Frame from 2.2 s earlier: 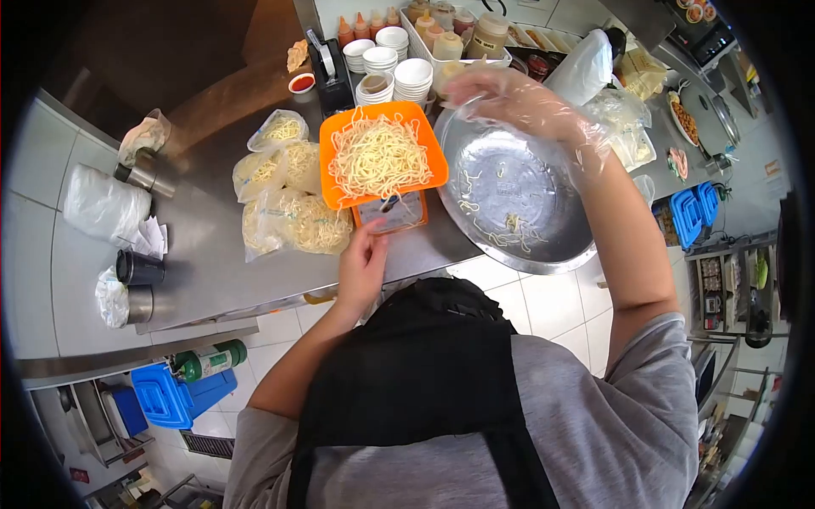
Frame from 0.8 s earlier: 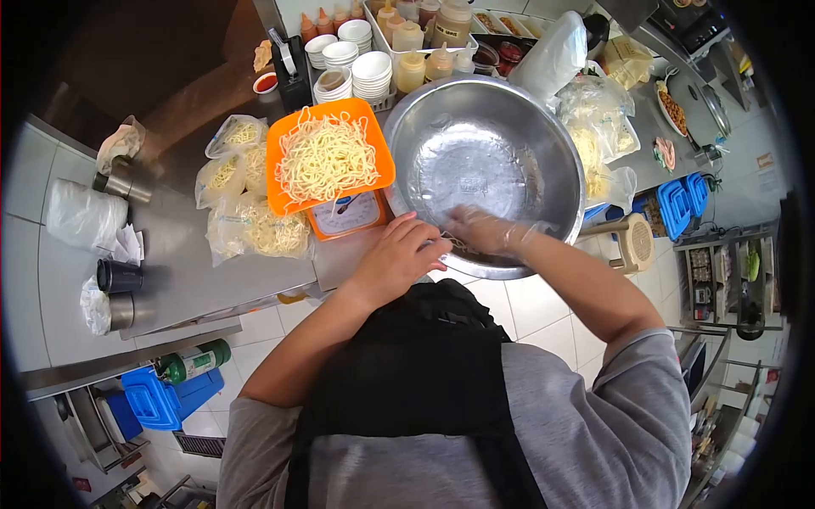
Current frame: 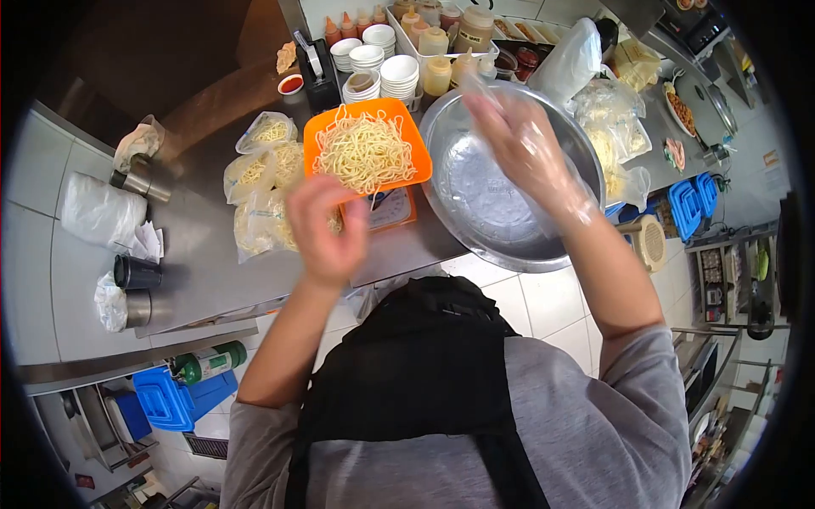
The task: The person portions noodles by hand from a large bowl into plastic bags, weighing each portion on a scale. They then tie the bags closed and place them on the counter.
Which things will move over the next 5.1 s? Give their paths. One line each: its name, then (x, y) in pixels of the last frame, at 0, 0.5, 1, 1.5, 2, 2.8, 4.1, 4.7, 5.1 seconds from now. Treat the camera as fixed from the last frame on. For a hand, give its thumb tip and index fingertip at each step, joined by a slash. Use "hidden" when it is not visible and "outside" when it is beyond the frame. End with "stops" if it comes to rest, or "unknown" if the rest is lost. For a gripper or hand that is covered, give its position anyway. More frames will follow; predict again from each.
left hand: (355, 197)/(347, 184) (308, 153)/(300, 142) (306, 150)/(296, 135) (358, 194)/(338, 127) (333, 155)/(319, 132) (315, 155)/(309, 129) (618, 34)/(618, 33) (643, 163)/(641, 154) (628, 219)/(624, 209)
right hand: (469, 104)/(467, 98) (331, 147)/(336, 137) (327, 132)/(336, 121) (401, 84)/(404, 78) (371, 127)/(359, 105) (415, 120)/(418, 103) (657, 246)/(658, 242) (644, 172)/(643, 169) (708, 158)/(702, 154)

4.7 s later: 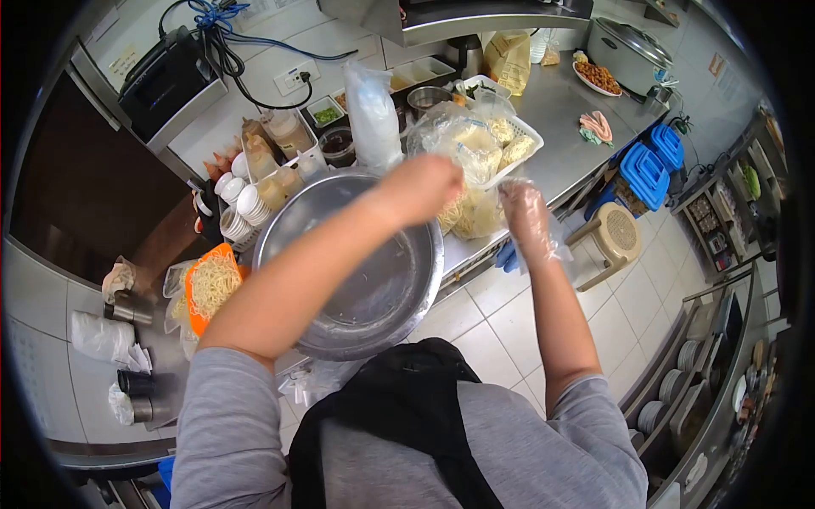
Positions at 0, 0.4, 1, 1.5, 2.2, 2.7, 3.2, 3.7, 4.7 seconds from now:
left hand: (456, 194)/(456, 184) (492, 257)/(489, 245) (489, 144)/(504, 148) (501, 198)/(514, 189) (520, 164)/(528, 163) (177, 92)/(208, 106) (165, 291)/(172, 276) (157, 269)/(161, 241) (432, 190)/(435, 179)
right hand: (502, 190)/(503, 185) (549, 128)/(541, 128) (564, 48)/(557, 49) (497, 205)/(496, 207) (541, 39)/(529, 39) unknown

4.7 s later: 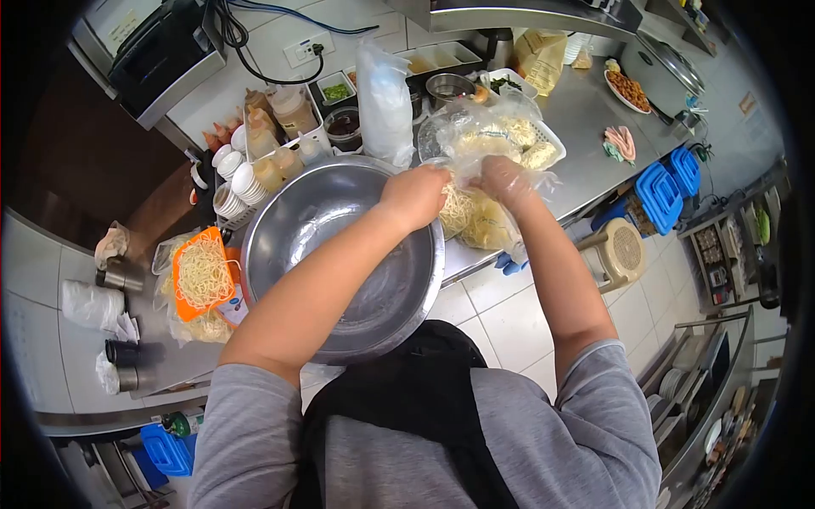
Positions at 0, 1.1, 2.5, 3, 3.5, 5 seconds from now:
open clear bag of noodles: (453, 201) (455, 174) hidden (458, 201) (458, 201) (454, 193)
left hand: (440, 195)/(445, 182) (440, 139)/(438, 138) unknown
right hand: (471, 178)/(484, 171) (490, 131)/(487, 121) unknown

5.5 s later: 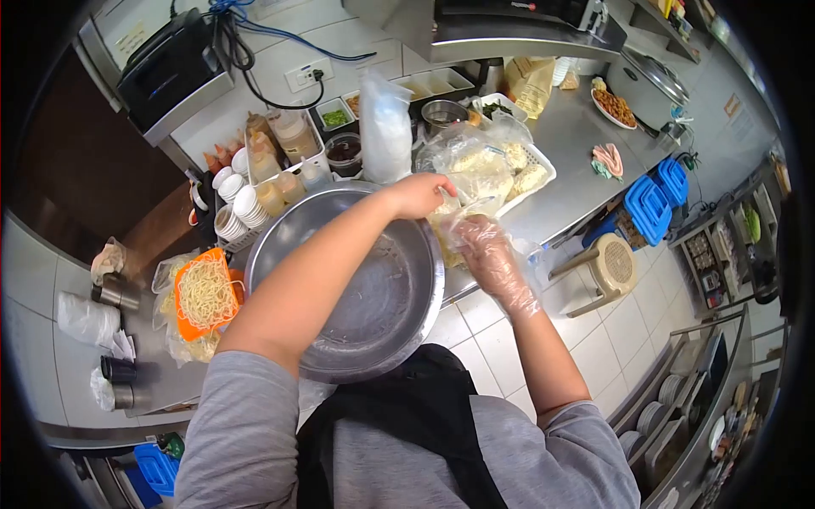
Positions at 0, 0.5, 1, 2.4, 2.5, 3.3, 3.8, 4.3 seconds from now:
small clear bag of noodles: hidden hidden hidden hidden hidden (460, 122) (290, 303) (289, 297)
open clear bag of noodles: (456, 223) (467, 224) (462, 245) (434, 213) (434, 213) (434, 213) (434, 213) hidden
left hand: (449, 204)/(451, 200) (481, 188)/(475, 188) (467, 221)/(457, 216) (270, 315)/(259, 286) (270, 324)/(257, 296) (178, 332)/(168, 317) (157, 352)/(148, 340) (155, 358)/(143, 345)
right hand: (465, 242)/(455, 228) (474, 235)/(468, 226) (485, 233)/(481, 224) (504, 142)/(513, 132) (500, 138)/(506, 131) (543, 97)/(520, 96) (341, 243)/(344, 236) outside

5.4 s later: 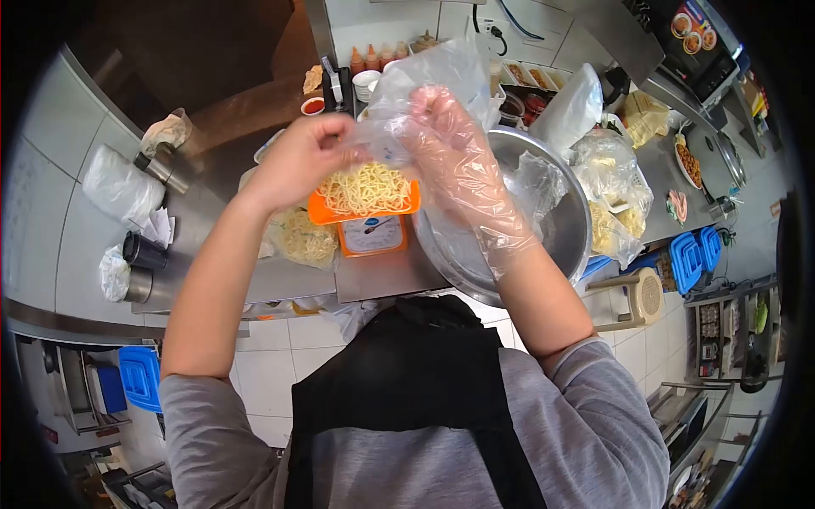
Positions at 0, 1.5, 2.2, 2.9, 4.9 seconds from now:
pile of loose yellow noodles: (365, 187) (346, 176) (377, 151) (454, 157) (418, 143)
clear plastic portion bag: (427, 95) (276, 114) (379, 96) (455, 140) (416, 114)
left hand: (360, 145)/(361, 139) (246, 132)/(245, 124) (339, 139)/(366, 113) (447, 117)/(451, 72) (387, 75)/(407, 44)
right hand: (400, 125)/(413, 107) (324, 210)/(328, 139) (358, 124)/(356, 114) (461, 124)/(467, 118) (486, 150)/(484, 155)

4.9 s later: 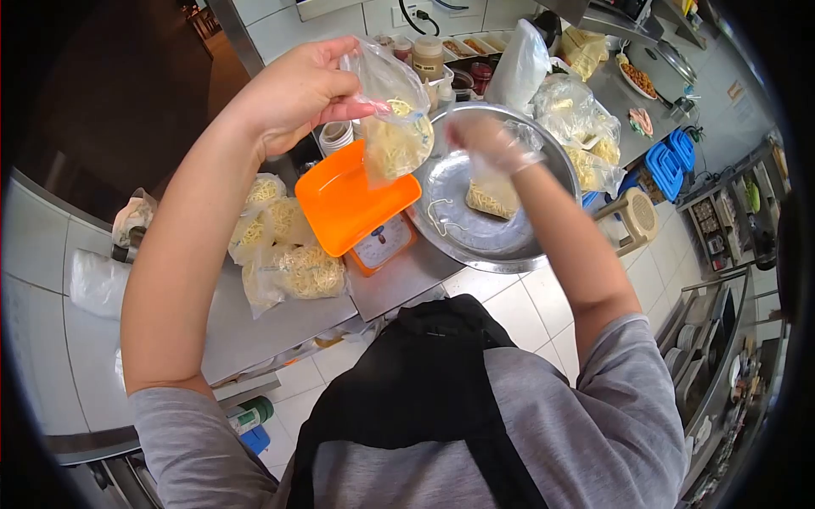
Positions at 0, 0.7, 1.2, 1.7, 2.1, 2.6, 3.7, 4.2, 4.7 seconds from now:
pile of loose yellow noodles: (397, 144) (417, 133) (544, 167) (553, 159) (555, 154) (596, 175) (587, 162) (589, 169) hidden
clear plastic portion bag: (392, 117) (419, 103) (551, 141) (556, 140) (554, 139) (600, 159) (587, 162) (589, 169) hidden
small clear bag of noodles: (493, 192) (493, 192) (493, 192) (493, 192) (493, 192) (493, 192) (325, 195) (337, 189) (338, 187)
left hand: (356, 87)/(360, 51) (409, 70)/(402, 35) (538, 127)/(535, 92) (558, 128)/(539, 94) (553, 138)/(529, 98) (547, 123)/(513, 80) (288, 159)/(298, 163) (299, 161)/(299, 159) (283, 149)/(274, 137)
right hand: (456, 130)/(456, 135) (493, 241)/(500, 233) (569, 124)/(576, 89) (563, 184)/(580, 146) (631, 113)/(623, 98) (617, 142)/(611, 130) (579, 158)/(586, 148) (595, 190)/(604, 177) (570, 130)/(578, 105)

